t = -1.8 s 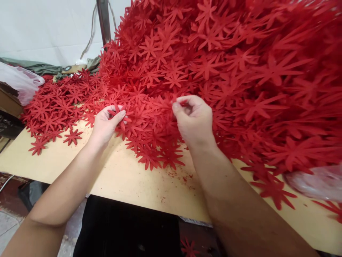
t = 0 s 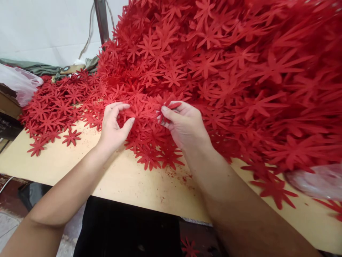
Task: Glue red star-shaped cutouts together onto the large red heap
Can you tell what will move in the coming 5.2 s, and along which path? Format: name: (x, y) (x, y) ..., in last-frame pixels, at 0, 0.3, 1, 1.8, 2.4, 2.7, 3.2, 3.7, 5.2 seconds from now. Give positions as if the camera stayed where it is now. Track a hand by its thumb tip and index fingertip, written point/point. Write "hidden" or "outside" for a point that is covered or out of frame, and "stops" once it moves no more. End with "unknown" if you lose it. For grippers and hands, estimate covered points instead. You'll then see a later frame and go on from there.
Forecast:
red star-shaped cutout stack: (167, 110) (149, 117) (148, 117) (142, 117) (143, 120) (138, 118) (161, 111) (156, 114) (139, 121)
left hand: (136, 118)/(130, 110) (142, 120)/(141, 111) (123, 106)/(115, 110) (140, 119)/(138, 121) (147, 120)/(143, 119) (135, 108)/(133, 116) (115, 98)/(112, 107) (124, 107)/(121, 101) (144, 117)/(133, 126)
right hand: (160, 108)/(168, 108) (144, 110)/(153, 121) (144, 115)/(150, 120) (140, 116)/(142, 125) (136, 116)/(153, 132) (139, 113)/(142, 129) (157, 105)/(163, 115) (153, 104)/(164, 125) (155, 112)/(153, 104)

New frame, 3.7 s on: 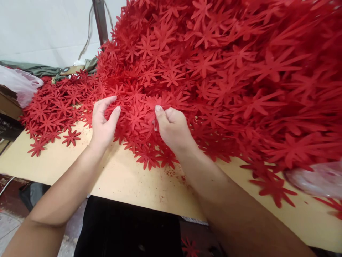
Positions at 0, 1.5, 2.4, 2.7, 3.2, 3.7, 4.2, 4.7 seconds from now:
red star-shaped cutout stack: (154, 114) (137, 121) (145, 123) (146, 120) (147, 118) (145, 119) (143, 116) (139, 115)
left hand: (122, 107)/(120, 102) (142, 116)/(132, 125) (145, 127)/(140, 131) (144, 125)/(141, 129) (141, 120)/(136, 126) (147, 121)/(140, 123) (142, 115)/(136, 123) (135, 113)/(128, 115)
right hand: (151, 104)/(163, 125) (154, 111)/(151, 104) (144, 117)/(152, 125) (147, 114)/(152, 122) (147, 113)/(156, 112) (141, 115)/(150, 115) (144, 115)/(148, 110) (135, 119)/(144, 112)

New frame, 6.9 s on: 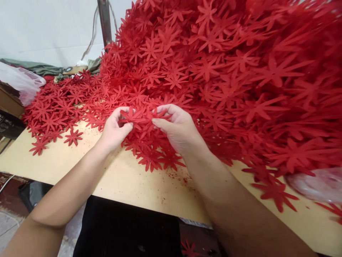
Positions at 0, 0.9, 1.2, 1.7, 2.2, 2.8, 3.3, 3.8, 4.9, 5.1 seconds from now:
red star-shaped cutout stack: (137, 119) (131, 115) (126, 111) (135, 119) (148, 119) (136, 118) (145, 121) (175, 104) (145, 120) (146, 123)
left hand: (135, 125)/(133, 115) (144, 117)/(135, 116) (137, 111)/(132, 118) (140, 116)/(136, 131) (151, 122)/(145, 136) (143, 119)/(139, 126) (142, 120)/(141, 130) (130, 115)/(125, 110) (141, 122)/(142, 118) (149, 125)/(143, 121)
right hand: (150, 120)/(156, 115) (150, 114)/(154, 115) (162, 111)/(164, 100) (145, 115)/(142, 114) (147, 116)/(150, 119) (161, 106)/(165, 101) (145, 119)/(149, 119) (169, 103)/(174, 105) (137, 130)/(143, 123) (137, 130)/(144, 127)

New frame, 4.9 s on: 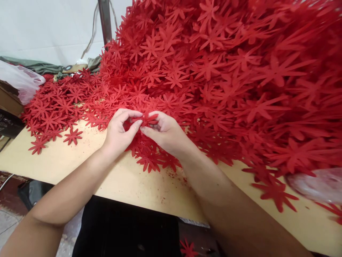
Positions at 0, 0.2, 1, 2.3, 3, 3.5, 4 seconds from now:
red star-shaped cutout stack: (145, 119) (146, 122) (147, 117) (163, 114) (161, 108) (157, 114) hidden
left hand: (142, 122)/(143, 117) (149, 124)/(143, 120) (128, 106)/(120, 114) (140, 121)/(136, 112) (137, 113)/(134, 111) (130, 124)/(134, 112) (84, 141)/(85, 136)
right hand: (138, 129)/(143, 122) (137, 129)/(145, 126) (143, 118)/(151, 120) (152, 116)/(165, 122) (157, 109)/(165, 111) (156, 112)/(157, 122) (175, 112)/(182, 95)

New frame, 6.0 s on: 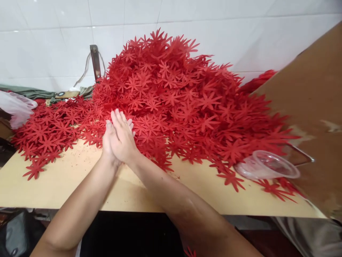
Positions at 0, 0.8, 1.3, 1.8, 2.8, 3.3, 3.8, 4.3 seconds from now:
red star-shaped cutout stack: hidden hidden (128, 137) (124, 137) hidden hidden (136, 145) hidden
left hand: (113, 119)/(127, 113) (117, 117)/(126, 126) (120, 125)/(132, 126) (120, 126)/(132, 127) (104, 126)/(120, 118) (113, 124)/(130, 113) (128, 128)/(145, 114) (130, 128)/(147, 119)
right hand: (106, 124)/(109, 112) (240, 128)/(238, 135) unknown

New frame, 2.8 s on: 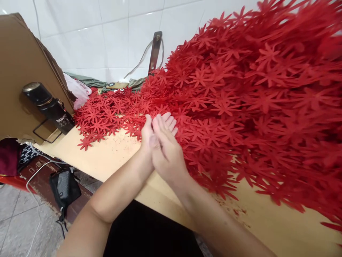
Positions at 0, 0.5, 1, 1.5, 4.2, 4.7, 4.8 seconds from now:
left hand: (154, 117)/(174, 111) (170, 116)/(196, 107) (190, 124)/(220, 111) (193, 124)/(219, 118) (258, 144)/(230, 116) (203, 107)/(196, 101) (194, 100)/(195, 106)
right hand: (152, 129)/(152, 114) (191, 131)/(181, 113) (217, 132)/(197, 115) (214, 128)/(205, 108) (272, 129)/(197, 107) (199, 140)/(192, 129) (206, 136)/(201, 129)

